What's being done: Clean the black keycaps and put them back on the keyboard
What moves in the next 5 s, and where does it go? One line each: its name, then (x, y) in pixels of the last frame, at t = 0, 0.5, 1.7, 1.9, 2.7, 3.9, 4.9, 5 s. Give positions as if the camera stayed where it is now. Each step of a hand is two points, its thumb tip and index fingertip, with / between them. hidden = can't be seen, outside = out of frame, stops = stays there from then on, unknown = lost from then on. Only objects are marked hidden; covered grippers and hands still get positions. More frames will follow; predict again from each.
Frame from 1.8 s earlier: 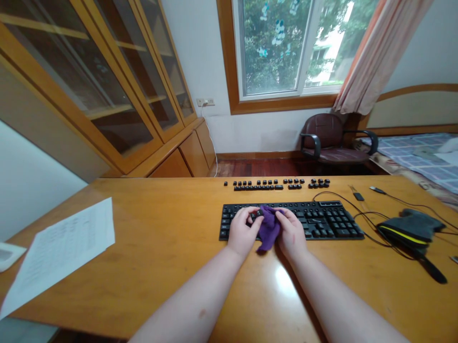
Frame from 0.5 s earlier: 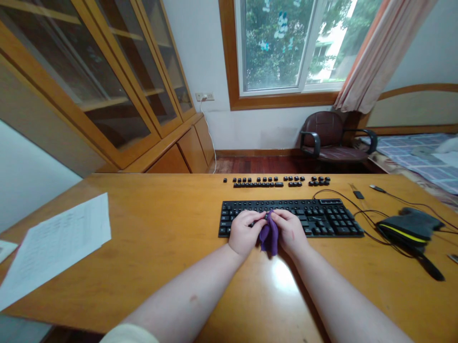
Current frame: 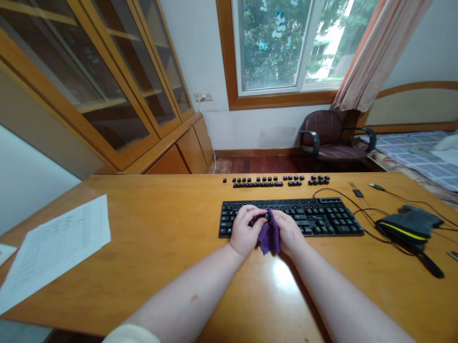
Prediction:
black keycap: (266, 216) (266, 217) hidden hidden (261, 216) (265, 217) (237, 197) (236, 199)
left hand: (263, 218)/(266, 212) (264, 220)/(267, 214) (261, 220)/(266, 215) (262, 220)/(267, 215) (263, 220)/(261, 212) (263, 220)/(264, 215) (236, 200)/(239, 194) (235, 202)/(239, 197)

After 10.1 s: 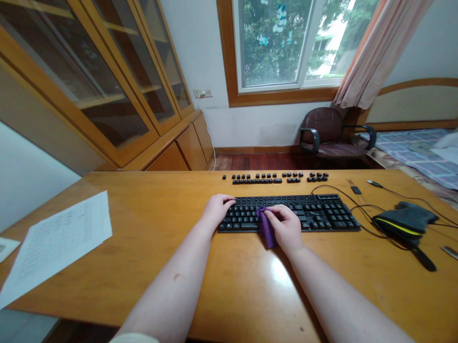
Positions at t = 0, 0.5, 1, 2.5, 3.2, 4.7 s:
purple cleaning cloth: (266, 229) (266, 229) (266, 229) (260, 221) (267, 224) (267, 227)
black keycap: (234, 182) (234, 182) (234, 182) (234, 182) (264, 213) (259, 209)
left hand: (234, 201)/(236, 200) (234, 205)/(236, 202) (234, 202)/(232, 193) (234, 185)/(234, 183) (262, 218)/(264, 216) (260, 212)/(258, 199)
right hand: (267, 212)/(266, 212) (268, 212)/(266, 212) (267, 212)/(266, 212) (261, 220)/(257, 218) (273, 208)/(267, 207) (268, 211)/(266, 207)

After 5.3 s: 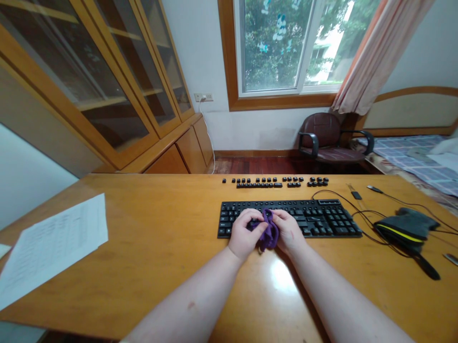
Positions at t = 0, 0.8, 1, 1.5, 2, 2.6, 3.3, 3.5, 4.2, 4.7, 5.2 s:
black keycap: (262, 220) (261, 217) (262, 218) (262, 217) hidden hidden hidden hidden (238, 189) (237, 205) (238, 206)
left hand: (265, 223)/(263, 222) (262, 220)/(260, 214) (261, 221)/(260, 217) (261, 220)/(260, 216) (264, 222)/(266, 218) (263, 223)/(267, 218) (268, 225)/(269, 215) (268, 225)/(268, 217) (239, 195)/(240, 189) (238, 209)/(242, 205) (239, 207)/(241, 207)

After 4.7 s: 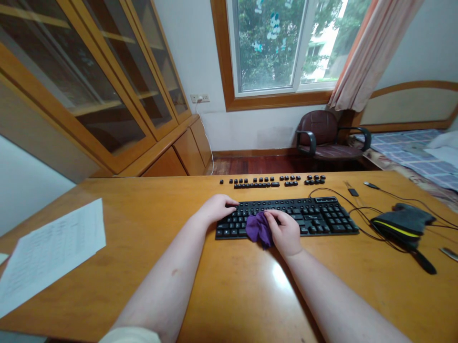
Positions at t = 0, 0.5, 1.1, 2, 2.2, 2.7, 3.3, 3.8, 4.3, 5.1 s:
purple cleaning cloth: (258, 229) (259, 229) (259, 229) (259, 230) (259, 229) (258, 229) (259, 229) (269, 222) (265, 230) (269, 229)
black keycap: (236, 187) (236, 187) (236, 187) (236, 187) (236, 187) (236, 187) (236, 186) (261, 209) (261, 208) (265, 210)
left hand: (235, 209)/(239, 205) (237, 208)/(239, 207) (237, 209)/(239, 207) (235, 210)/(239, 202) (236, 209)/(238, 202) (236, 187)/(235, 181) (235, 186)/(234, 184) (260, 212)/(260, 205) (260, 213)/(262, 206) (263, 213)/(265, 206)

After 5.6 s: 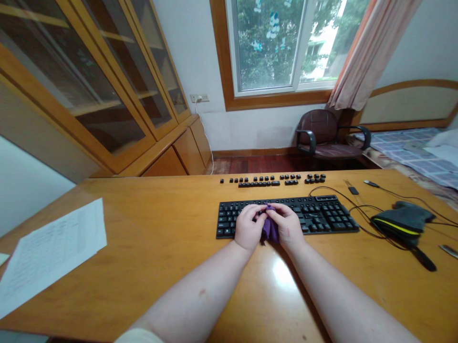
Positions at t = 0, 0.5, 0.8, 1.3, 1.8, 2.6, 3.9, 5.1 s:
black keycap: (266, 210) (262, 207) (260, 205) (263, 207) (262, 207) (266, 208) (266, 209) (241, 207)
left hand: (264, 213)/(267, 208) (266, 213)/(267, 209) (268, 213)/(263, 199) (267, 211)/(265, 204) (267, 212)/(264, 203) (266, 212)/(268, 205) (265, 212)/(266, 205) (244, 208)/(244, 205)
right hand: (268, 211)/(268, 206) (270, 210)/(268, 207) (273, 208)/(269, 205) (273, 210)/(272, 204) (273, 209)/(272, 204) (270, 212)/(271, 207) (272, 207)/(271, 205) (266, 217)/(265, 215)

